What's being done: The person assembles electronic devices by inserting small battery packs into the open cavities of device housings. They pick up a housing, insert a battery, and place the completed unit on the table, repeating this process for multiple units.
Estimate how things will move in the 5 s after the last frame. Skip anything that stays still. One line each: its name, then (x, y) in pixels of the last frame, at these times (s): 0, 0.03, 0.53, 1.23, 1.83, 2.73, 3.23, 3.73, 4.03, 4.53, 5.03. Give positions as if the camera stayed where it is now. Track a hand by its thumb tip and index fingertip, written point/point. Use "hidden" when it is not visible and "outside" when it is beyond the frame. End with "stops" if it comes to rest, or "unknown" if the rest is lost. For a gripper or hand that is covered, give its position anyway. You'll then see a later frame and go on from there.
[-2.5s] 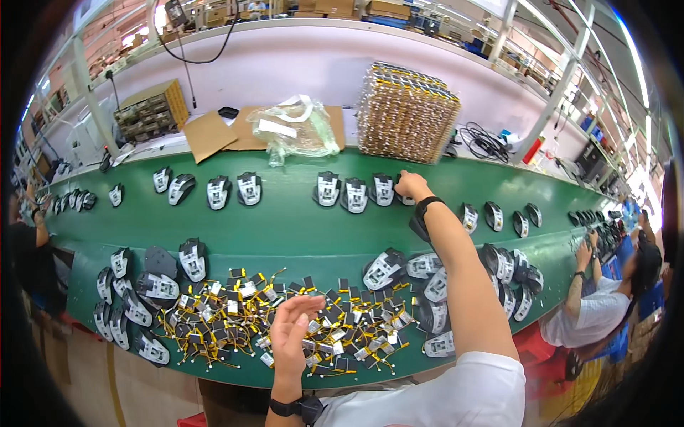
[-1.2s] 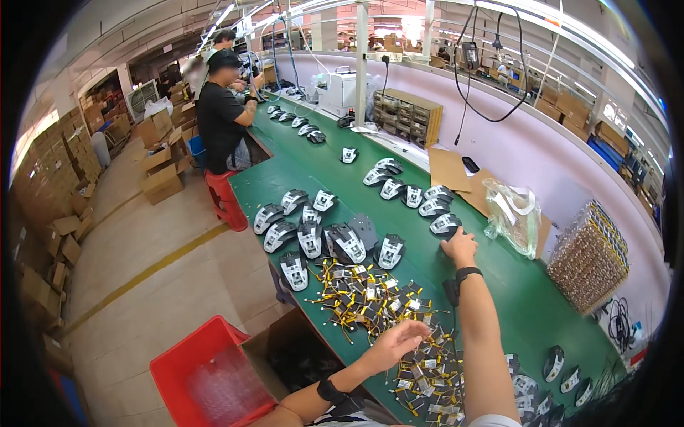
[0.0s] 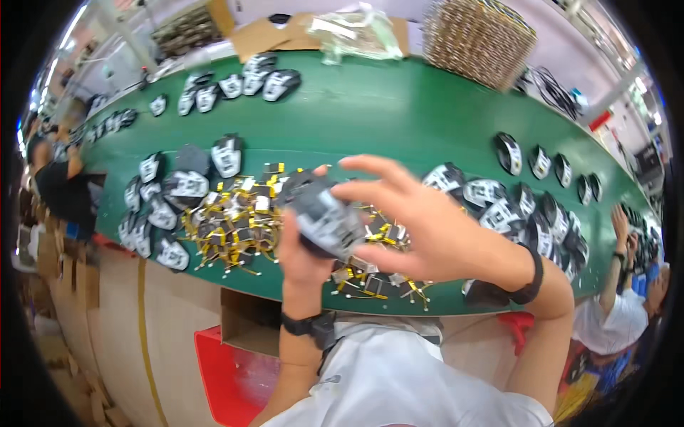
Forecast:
black and silver mouse housing: (323, 217) (319, 219) (324, 227) (348, 228) (322, 224) (352, 230) (361, 234) (369, 244) (377, 247) (369, 241) (365, 241)
small battery pack with wires: hidden hidden hidden hidden (423, 271) (400, 291) (414, 285) (415, 286) (416, 286) (416, 278) (416, 283)
left hand: (281, 206)/(323, 171) (272, 215)/(323, 175) (279, 219)/(328, 188) (331, 226)/(349, 191) (294, 224)/(311, 186) (335, 231)/(347, 194) (354, 246)/(361, 199) (376, 270)/(366, 207) (387, 274)/(371, 209) (373, 256)/(356, 204) (371, 262)/(353, 202)
right hand: (379, 237)/(360, 186) (397, 234)/(383, 181) (403, 248)/(412, 244) (391, 264)/(385, 255) (426, 290)/(421, 277) (394, 277)/(381, 279) (398, 281)/(394, 283) (392, 278)/(401, 282) (394, 280)/(404, 280) (394, 266)/(401, 270) (395, 274)/(397, 276)

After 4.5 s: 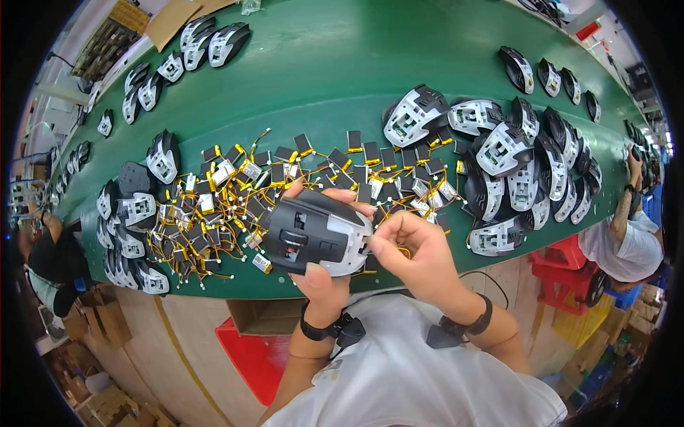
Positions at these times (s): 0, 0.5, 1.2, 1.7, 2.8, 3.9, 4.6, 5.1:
black and silver mouse housing: (317, 235) (310, 240) (319, 251) (316, 249) (314, 251) (311, 249) (316, 252) (309, 244)
left hand: (316, 273)/(297, 180) (314, 282)/(290, 182) (340, 308)/(290, 194) (337, 294)/(286, 193) (330, 301)/(282, 192) (316, 293)/(287, 189) (325, 288)/(297, 195) (299, 286)/(287, 186)
right hand: (367, 246)/(379, 246) (371, 255)/(375, 255) (370, 251)/(380, 251) (367, 248)/(373, 249) (366, 245)/(369, 243) (367, 252)/(371, 240) (364, 254)/(356, 240) (361, 253)/(349, 250)

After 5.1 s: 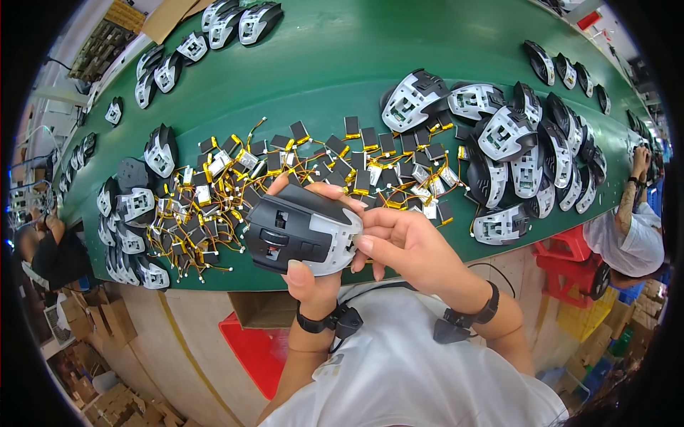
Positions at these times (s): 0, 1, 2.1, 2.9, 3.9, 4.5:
black and silver mouse housing: (303, 232) (306, 207) (328, 198) (347, 201) (327, 196) (316, 199)
small battery pack with wires: hidden (372, 205) (353, 224) (372, 229) (358, 213) (350, 210)
left hand: (291, 274)/(282, 173) (266, 213)/(297, 159) (281, 181)/(335, 154) (315, 189)/(356, 158) (281, 189)/(328, 146) (271, 198)/(311, 152)
right hand: (359, 240)/(347, 237) (378, 220)/(373, 169) (396, 239)/(366, 217) (387, 235)/(392, 220) (379, 230)/(378, 218) (385, 247)/(366, 224)

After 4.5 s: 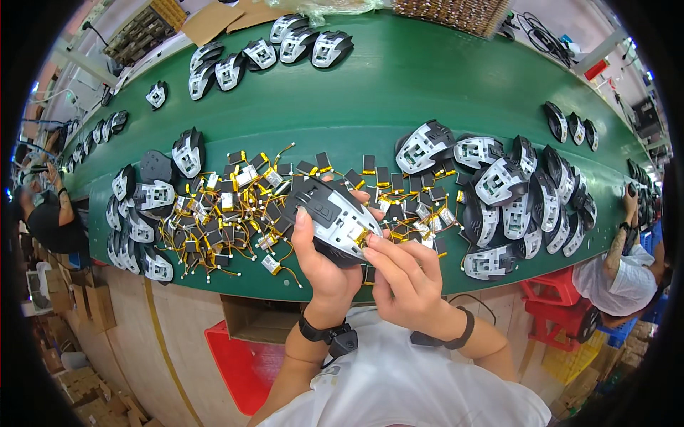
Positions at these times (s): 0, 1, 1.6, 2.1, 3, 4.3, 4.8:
black and silver mouse housing: (332, 221) (337, 220) (340, 219) (380, 216) (414, 78) (409, 82) (409, 82)
black and silver mouse housing: (331, 48) (331, 48) (331, 48) (331, 48) (331, 48) (266, 182) (348, 228)
small battery pack with wires: (359, 235) (361, 236) (359, 243) (385, 234) (413, 93) (418, 88) (418, 88)
left hand: (295, 214)/(334, 181) (294, 212)/(336, 176) (301, 201)/(355, 185) (334, 192)/(382, 181) (414, 56)/(405, 69) (241, 145)/(275, 142) (342, 215)/(354, 180)
right hand: (384, 270)/(372, 248) (387, 269)/(373, 251) (413, 262)/(404, 252) (408, 253)/(396, 235) (440, 255)/(438, 239) (356, 172)/(359, 168) (381, 177)/(372, 166)

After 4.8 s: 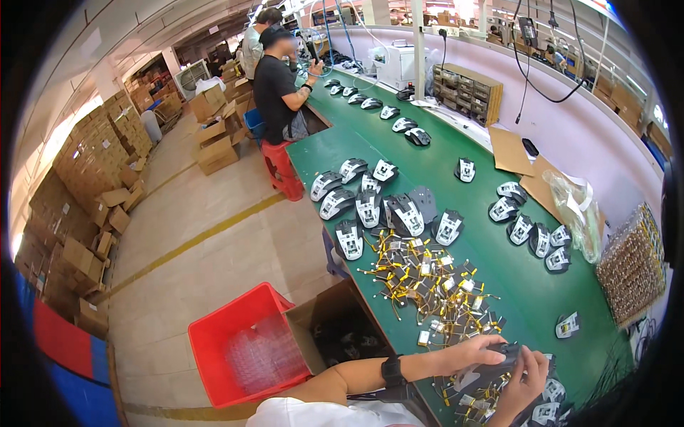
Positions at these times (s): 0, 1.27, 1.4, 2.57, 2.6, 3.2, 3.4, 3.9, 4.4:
black and silver mouse housing: (489, 366) (493, 362) (494, 349) (501, 344) (502, 345) (488, 354) (485, 357) stops
left hand: (501, 358)/(510, 348) (507, 352)/(509, 342) (501, 321)/(511, 332) (509, 354)/(519, 330) (509, 356)/(519, 332) (490, 327)/(512, 328) (491, 328)/(512, 327) (494, 333)/(512, 337) (490, 334)/(513, 341)
right hand: (522, 360)/(525, 351) (536, 369)/(531, 369) (520, 372)/(519, 372) (493, 387)/(495, 384) (491, 388)/(494, 384) (490, 392)/(500, 388) (488, 404)/(500, 386) (489, 405)/(497, 390) (489, 399)/(498, 384)

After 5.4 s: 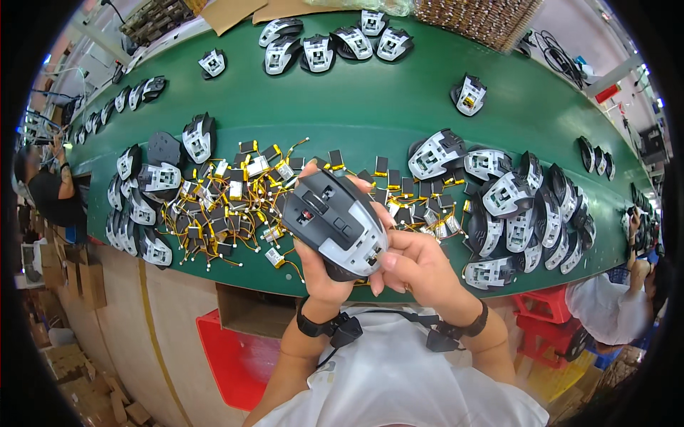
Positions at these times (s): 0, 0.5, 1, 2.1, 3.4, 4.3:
black and silver mouse housing: (333, 224) (336, 236) (326, 219) (332, 220) (321, 211) (326, 214)
small battery pack with wires: hidden hidden (413, 263) (375, 256) (365, 247) (366, 240)
left hand: (287, 235)/(315, 161) (300, 242)/(311, 172) (277, 221)/(307, 162) (284, 230)/(310, 162) (274, 223)/(299, 161) (282, 224)/(306, 166)
right hand: (380, 258)/(370, 263) (376, 265)/(370, 270) (403, 276)/(399, 231) (384, 253)/(385, 250) (371, 249)/(374, 238) (370, 252)/(375, 236)

